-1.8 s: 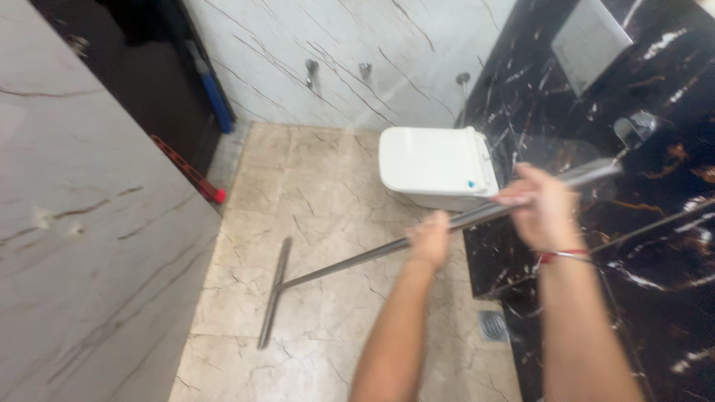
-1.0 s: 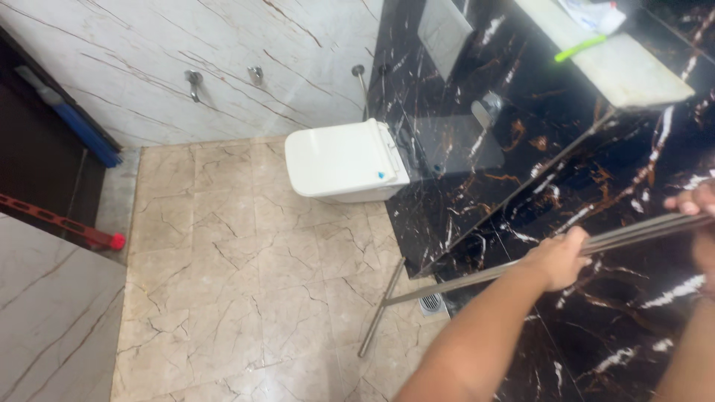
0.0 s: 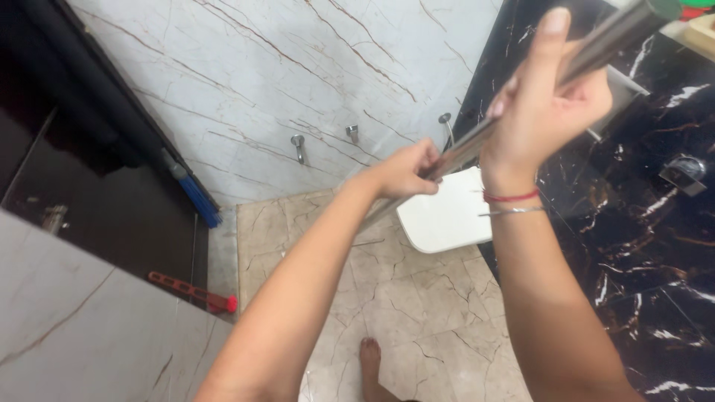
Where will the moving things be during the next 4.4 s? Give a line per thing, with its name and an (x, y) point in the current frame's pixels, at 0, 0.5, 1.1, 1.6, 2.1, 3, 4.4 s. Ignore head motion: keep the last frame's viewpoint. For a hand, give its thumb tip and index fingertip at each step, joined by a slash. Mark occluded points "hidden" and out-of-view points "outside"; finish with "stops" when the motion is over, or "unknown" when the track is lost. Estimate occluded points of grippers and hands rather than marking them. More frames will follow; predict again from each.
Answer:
steel long-handled floor squeegee: (438, 170) (379, 67) (351, 45) (350, 63) (346, 60) (320, 57) (244, 117)
left hand: (435, 189)/(437, 163) (403, 100)/(385, 93) (380, 50)/(386, 49) (382, 49)/(389, 50) (369, 49)/(373, 49) (348, 30)/(348, 29) (248, 124)/(255, 115)
right hand: (556, 22)/(535, 71) outside outside outside outside/(325, 7) outside (273, 93)/(289, 96)

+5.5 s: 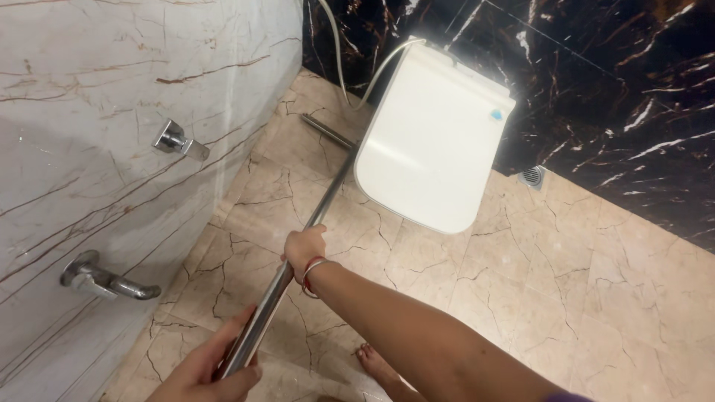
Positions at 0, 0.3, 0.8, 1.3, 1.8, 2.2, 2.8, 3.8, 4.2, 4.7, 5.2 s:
steel long-handled floor squeegee: (286, 274) (284, 285) (265, 284) (293, 272) (309, 247) (306, 247) (259, 253) (272, 246) (229, 308) (258, 261) (271, 259)
left hand: (260, 374)/(261, 309) (272, 357)/(265, 319) (276, 336)/(259, 309) (289, 305)/(275, 306) (309, 268)/(297, 250) (302, 276)/(290, 257) (219, 314)/(210, 293) (252, 291)/(235, 294) (170, 382)/(154, 363) (227, 321)/(213, 312) (254, 310)/(236, 318)
right hand: (295, 237)/(316, 231) (281, 265)/(309, 252) (267, 254)/(289, 248) (295, 240)/(310, 235) (316, 213)/(337, 200) (307, 218)/(306, 214) (252, 237)/(261, 250) (269, 233)/(282, 238) (205, 306)/(220, 311) (246, 246)/(253, 247) (256, 246)/(272, 254)

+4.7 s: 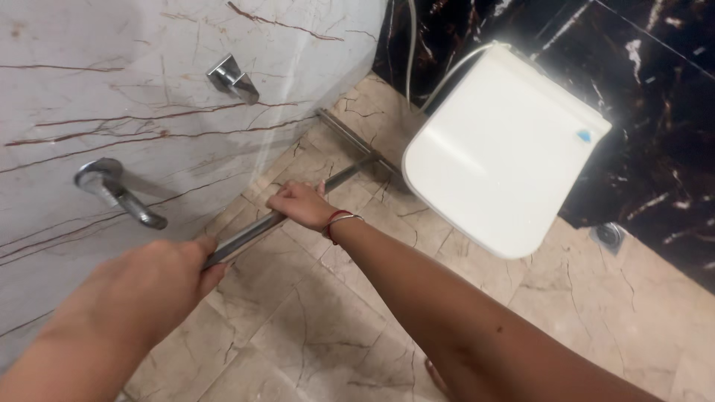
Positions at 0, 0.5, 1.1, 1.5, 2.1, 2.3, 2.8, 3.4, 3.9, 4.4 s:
steel long-handled floor squeegee: (279, 217) (294, 222) (253, 331) outside hidden hidden hidden hidden hidden hidden
left hand: (223, 268)/(209, 255) (260, 267)/(235, 273) outside (215, 332)/(200, 313) outside/(411, 324) unknown
right hand: (269, 201)/(275, 208) (280, 207)/(293, 224) (217, 328)/(248, 344) unknown

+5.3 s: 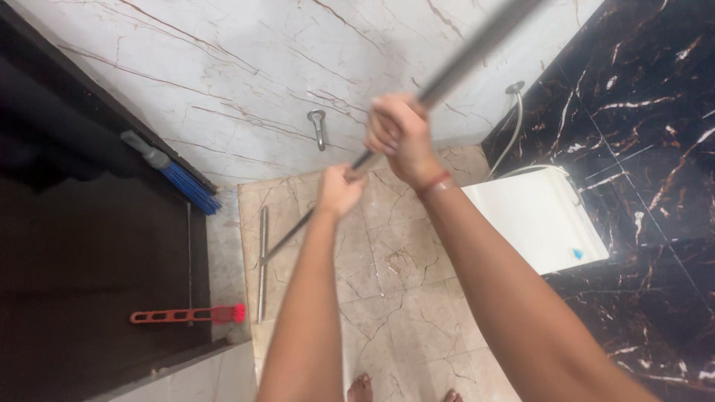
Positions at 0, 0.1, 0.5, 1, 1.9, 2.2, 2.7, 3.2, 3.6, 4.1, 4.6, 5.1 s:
steel long-handled floor squeegee: (355, 170) (386, 178) (535, 190) (563, 204) (419, 162) (464, 208) (649, 388) (639, 382) (434, 332) (413, 345) (701, 389) outside
left hand: (366, 176)/(361, 175) (390, 186)/(382, 186) (526, 197)/(518, 197) (537, 220)/(528, 212) (416, 172)/(407, 168) (451, 211)/(444, 204) (622, 381)/(591, 357) (600, 364)/(571, 343) (426, 327)/(399, 314) (408, 333)/(398, 324) (688, 383)/(669, 369) outside
right hand: (377, 99)/(402, 132) (421, 117)/(441, 149) (639, 129)/(654, 166) (653, 151)/(656, 186) (438, 137)/(438, 164) (505, 195)/(493, 215) outside outside (482, 326)/(480, 334) (464, 313)/(467, 334) outside outside

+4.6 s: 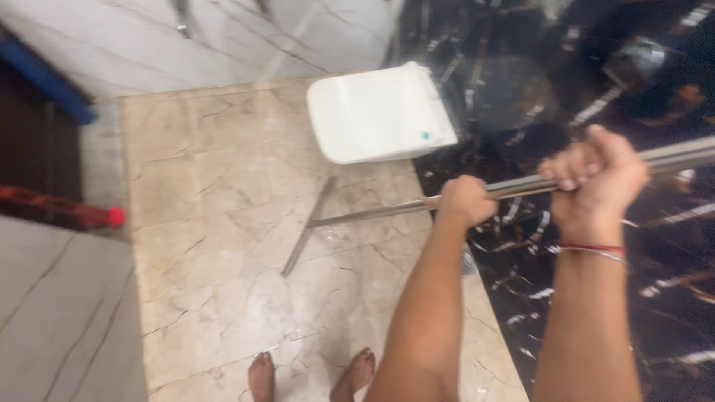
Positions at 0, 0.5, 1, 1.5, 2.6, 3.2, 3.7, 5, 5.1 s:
steel long-handled floor squeegee: (489, 191) (558, 238) (432, 174) (426, 221) (592, 305) (263, 327) (411, 287) (574, 283) (530, 307)
left hand: (493, 201)/(485, 198) (551, 249)/(543, 244) (429, 195)/(426, 187) (428, 231)/(430, 224) (579, 312)/(546, 301) (282, 308)/(260, 304) (403, 274)/(397, 269) (545, 266)/(530, 259) (503, 282)/(486, 276)
right hand: (600, 127)/(604, 166) (693, 200)/(683, 241) (537, 142)/(498, 164) (527, 203)/(502, 239) outside (274, 300)/(305, 328) (507, 229)/(521, 280) outside (711, 295)/outside

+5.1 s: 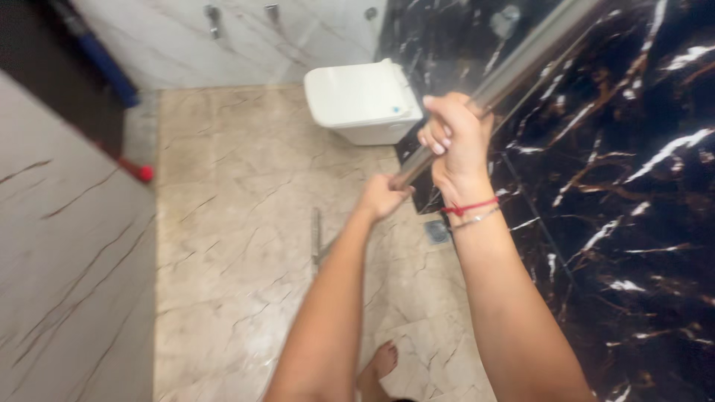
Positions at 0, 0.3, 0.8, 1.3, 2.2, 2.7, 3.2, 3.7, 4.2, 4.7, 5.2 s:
steel long-handled floor squeegee: (402, 179) (252, 228) (278, 256) (505, 201) (576, 244) (573, 345) outside outside (585, 245) (530, 314) (333, 346)
left hand: (411, 191)/(403, 192) (278, 235)/(263, 237) (283, 255)/(278, 258) (498, 213)/(492, 209) (554, 277)/(550, 265) (522, 375)/(531, 381) outside outside (622, 282)/(622, 295) (542, 358)/(585, 392) outside
right hand: (432, 99)/(456, 128) (248, 164)/(272, 183) (291, 198)/(305, 221) (580, 132)/(596, 161) (648, 183)/(648, 214) (677, 308)/(653, 337) outside outside (660, 214)/(639, 226) (656, 347)/(626, 358) outside

